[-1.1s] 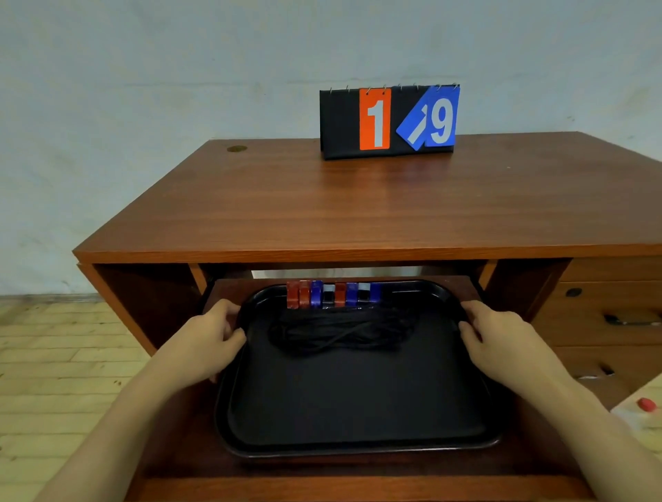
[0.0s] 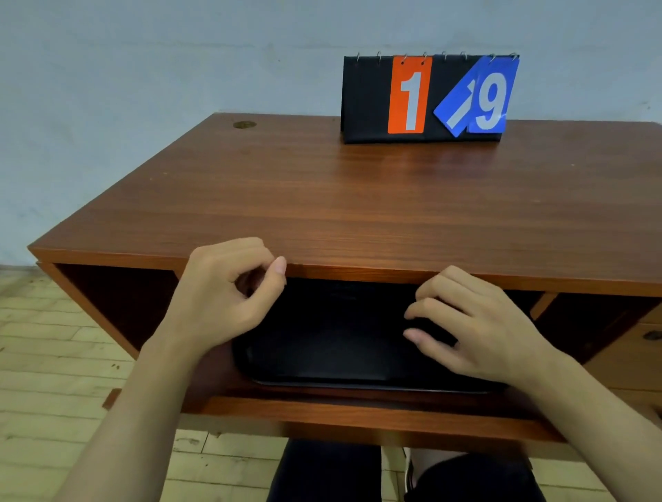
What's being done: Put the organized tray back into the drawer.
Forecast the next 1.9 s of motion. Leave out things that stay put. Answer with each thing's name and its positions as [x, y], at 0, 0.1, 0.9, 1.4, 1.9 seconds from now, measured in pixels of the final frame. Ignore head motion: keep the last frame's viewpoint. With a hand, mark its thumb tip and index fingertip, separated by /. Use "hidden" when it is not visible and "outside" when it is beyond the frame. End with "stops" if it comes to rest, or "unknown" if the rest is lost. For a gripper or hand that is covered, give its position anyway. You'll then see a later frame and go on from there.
wooden desk drawer: [362, 419] [362, 419] [363, 375] [365, 330] [369, 313]
left hand: [277, 253]/[273, 285] [288, 255]/[281, 286] [322, 386]/[321, 275] [291, 342]/[302, 257] [315, 257]/[311, 249]
right hand: [406, 322]/[410, 311] [422, 298]/[424, 302] [399, 390]/[391, 294] [412, 335]/[432, 256] [426, 269]/[429, 253]

